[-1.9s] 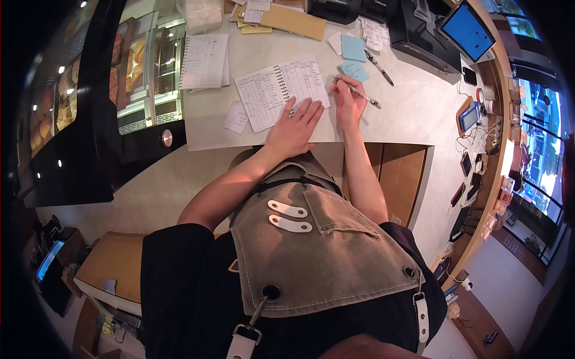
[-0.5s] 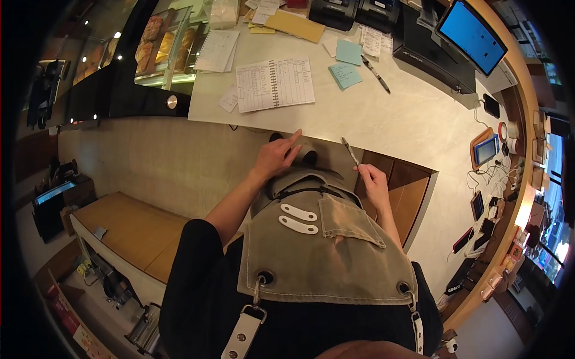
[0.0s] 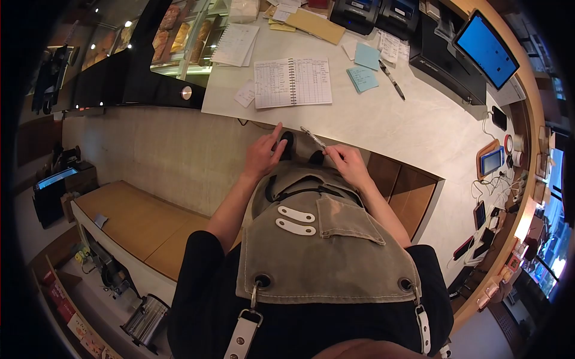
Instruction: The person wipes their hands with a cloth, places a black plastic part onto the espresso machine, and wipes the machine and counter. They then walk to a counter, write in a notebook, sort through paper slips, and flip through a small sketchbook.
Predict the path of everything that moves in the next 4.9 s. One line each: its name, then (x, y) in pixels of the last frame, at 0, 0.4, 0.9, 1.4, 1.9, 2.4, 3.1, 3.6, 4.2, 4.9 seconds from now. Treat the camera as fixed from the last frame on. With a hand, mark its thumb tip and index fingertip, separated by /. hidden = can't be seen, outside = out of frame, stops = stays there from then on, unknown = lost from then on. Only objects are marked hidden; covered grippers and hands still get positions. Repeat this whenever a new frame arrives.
clear gray pen: (314, 138) (313, 126) (355, 148) (346, 138) (322, 129) (321, 129) (346, 138) (348, 141) (337, 135) (354, 114)
left hand: (284, 142)/(282, 123) (273, 137)/(275, 122) (283, 135)/(290, 122) (304, 133)/(312, 125) (299, 131)/(308, 123) (293, 130)/(300, 123) (316, 134)/(322, 131) (320, 135)/(328, 131) (299, 130)/(307, 122) (290, 109)/(297, 101)
right hand: (330, 150)/(328, 153) (334, 143)/(329, 146) (358, 165)/(349, 168) (352, 159)/(347, 158) (334, 149)/(330, 148) (330, 147)/(327, 149) (354, 156)/(349, 160) (356, 156)/(351, 161) (345, 151)/(341, 156) (333, 109)/(332, 106)

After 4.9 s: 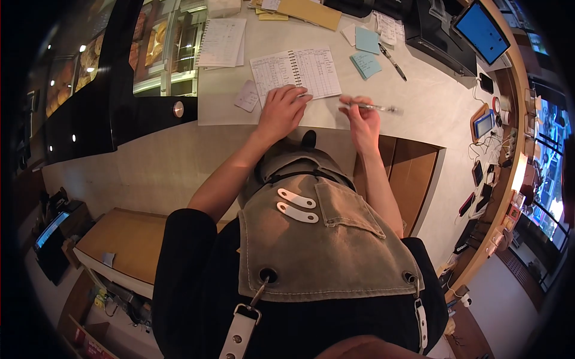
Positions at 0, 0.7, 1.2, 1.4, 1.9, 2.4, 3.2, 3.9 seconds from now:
spiral notebook with handwritten tables: (296, 74) (289, 70) (298, 86) (302, 82) (333, 77) (299, 52) stops
clear gray pen: (373, 107) (346, 73) (316, 76) (310, 76) hidden hidden hidden hidden
black pen: (393, 62) (393, 62) (393, 62) (393, 62) (393, 62) (393, 62) (390, 63) (374, 77)
small white paper slip: (247, 96) (247, 96) (247, 96) (247, 96) (247, 96) (261, 96) (289, 33) hidden
left hand: (302, 107)/(309, 98) (301, 108)/(308, 98) (270, 123)/(275, 121) (274, 111)/(277, 109) (311, 115)/(319, 97) (255, 111)/(252, 86) (289, 39)/(282, 37) (318, 29)/(307, 6)
right hand: (351, 104)/(348, 100) (324, 65)/(326, 58) (312, 96)/(322, 80) (311, 98)/(319, 82) (362, 99)/(364, 88) (312, 89)/(318, 74) (398, 79)/(402, 74) (381, 90)/(385, 86)

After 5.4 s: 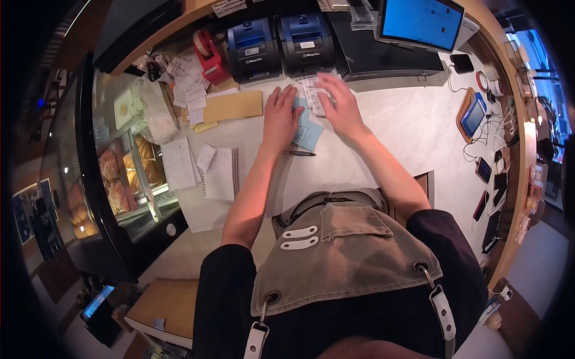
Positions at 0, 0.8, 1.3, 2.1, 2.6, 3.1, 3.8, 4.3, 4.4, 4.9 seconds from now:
spiral notebook with handwritten tables: (221, 176) (221, 176) (221, 176) (220, 180) (220, 176) (220, 176) (220, 176) (214, 182) (213, 182) (215, 210)
small spiral sketchbook: (179, 163) (179, 163) (179, 163) (179, 163) (179, 163) (179, 163) (179, 163) (181, 167) (182, 168) (206, 181)
blue sticky pad with writing: (309, 136) (298, 143) (286, 134) (264, 133) (270, 121) (217, 128) (210, 148) stops
blank blue sticky note: (301, 109) (251, 123) (252, 142) (240, 154) stops
white square paper note: hidden (243, 109) (221, 134) (208, 153) (208, 153) (208, 153) (208, 153) (208, 153) (208, 153) hidden
left hand: (300, 108)/(296, 91) (241, 124)/(238, 120) (234, 138)/(224, 130) (199, 163)/(187, 156) (197, 163)/(191, 152) (198, 116)/(179, 108) (180, 140)/(163, 130) (182, 176)/(159, 172) (181, 176)/(161, 172) (190, 197)/(178, 181)
right hand: (321, 94)/(317, 84) (308, 149)/(304, 132) (286, 143)/(282, 119) (273, 143)/(264, 119) (268, 127)/(272, 108) (223, 119)/(224, 93) (232, 144)/(229, 124) (229, 194)/(225, 180) (223, 197)/(219, 181) (215, 197)/(216, 187)

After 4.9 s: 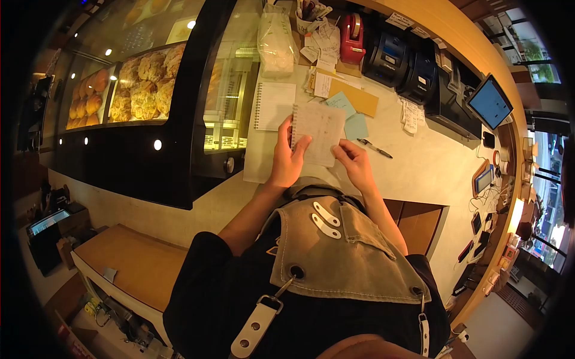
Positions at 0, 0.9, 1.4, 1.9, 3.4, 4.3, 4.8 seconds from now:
left hand: (309, 137)/(295, 116) (291, 114)/(324, 117) (267, 108)/(303, 99) (276, 106)/(306, 98) (306, 112)/(327, 114) (299, 113)/(321, 113) (302, 113)/(322, 113)
right hand: (333, 149)/(329, 143) (339, 139)/(332, 142) (358, 140)/(350, 141) (369, 144)/(359, 141) (346, 134)/(334, 133) stops

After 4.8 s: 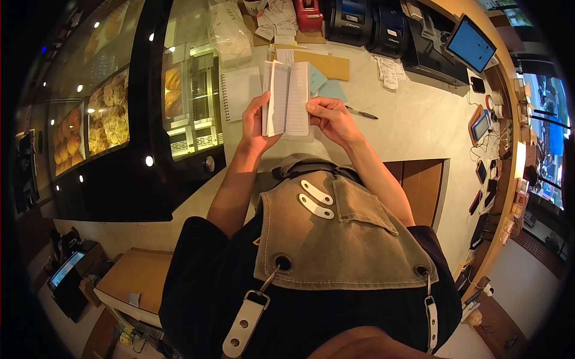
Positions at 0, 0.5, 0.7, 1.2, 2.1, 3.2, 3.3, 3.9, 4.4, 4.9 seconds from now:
left hand: (264, 93)/(286, 88) (246, 90)/(267, 79) (247, 93)/(269, 81) (286, 104)/(275, 72) (250, 102)/(272, 81) (254, 96)/(272, 87) (253, 96)/(272, 87) (250, 96)/(271, 84) (261, 99)/(280, 81) (250, 107)/(272, 77)
right hand: (312, 104)/(301, 105) (326, 99)/(315, 100) (324, 100)/(313, 102) (308, 108)/(304, 104) (316, 102)/(306, 104) (310, 106)/(299, 108) (311, 106)/(299, 108) (314, 102)/(302, 106) (320, 98)/(310, 101) (332, 97)/(322, 103)

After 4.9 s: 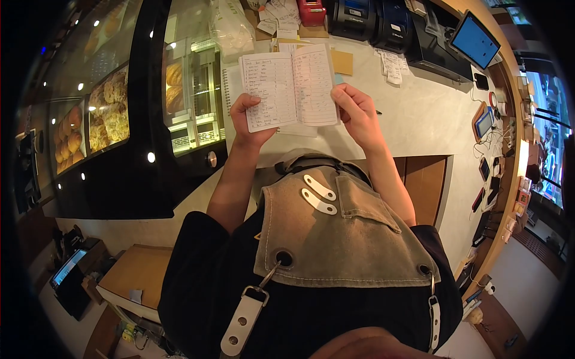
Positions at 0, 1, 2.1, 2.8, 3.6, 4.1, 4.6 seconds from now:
small spiral sketchbook: (292, 88) (309, 101) (321, 93) (317, 94) (322, 88) (316, 83) (318, 85)
left hand: (253, 101)/(275, 71) (290, 83)/(296, 68) (293, 79)/(299, 65) (289, 76)/(304, 66) (324, 95)/(319, 76) (261, 77)/(285, 72) (252, 77)/(279, 69)
right hand: (336, 92)/(326, 97) (325, 93)/(307, 90) (353, 87)/(338, 85) (346, 85)/(331, 87) (338, 86)/(336, 82) (377, 77)/(364, 73) (379, 79)/(365, 75)

